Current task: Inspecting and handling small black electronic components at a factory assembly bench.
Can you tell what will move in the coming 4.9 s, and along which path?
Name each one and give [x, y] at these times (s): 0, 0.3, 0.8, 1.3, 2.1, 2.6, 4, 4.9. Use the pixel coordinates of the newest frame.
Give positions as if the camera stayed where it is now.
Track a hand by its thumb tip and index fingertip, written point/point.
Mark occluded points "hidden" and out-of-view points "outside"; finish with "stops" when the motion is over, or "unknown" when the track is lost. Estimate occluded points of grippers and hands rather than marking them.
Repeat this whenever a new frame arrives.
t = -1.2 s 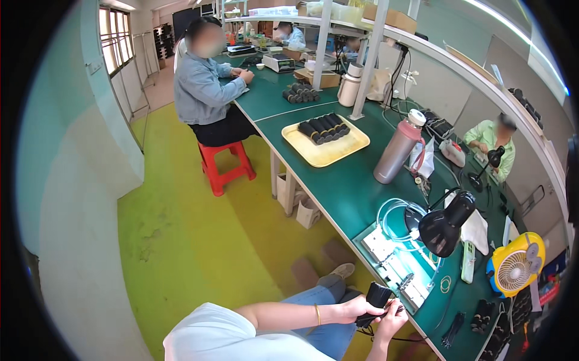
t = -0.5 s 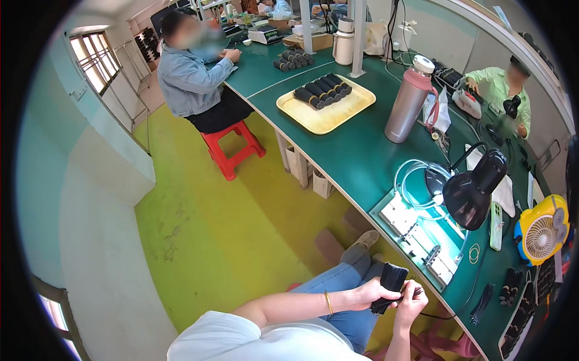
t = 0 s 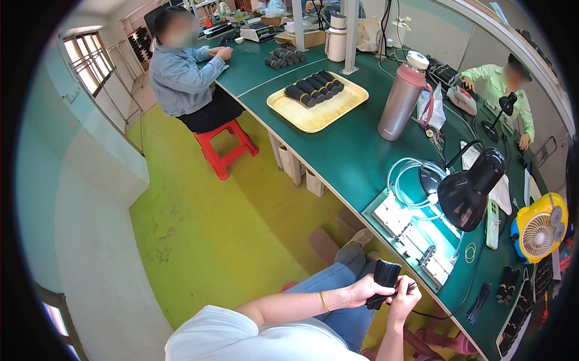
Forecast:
bundle of thin black wires: [383, 282] [382, 284] [375, 273] [379, 268] stops
left hand: [393, 290]/[400, 282] [393, 290]/[399, 284] [386, 282]/[391, 275] [390, 277]/[394, 269] stops
right hand: [405, 277]/[397, 281] [404, 278]/[396, 282] [396, 268]/[391, 268] [402, 260]/[394, 260] [404, 258]/[396, 260] stops

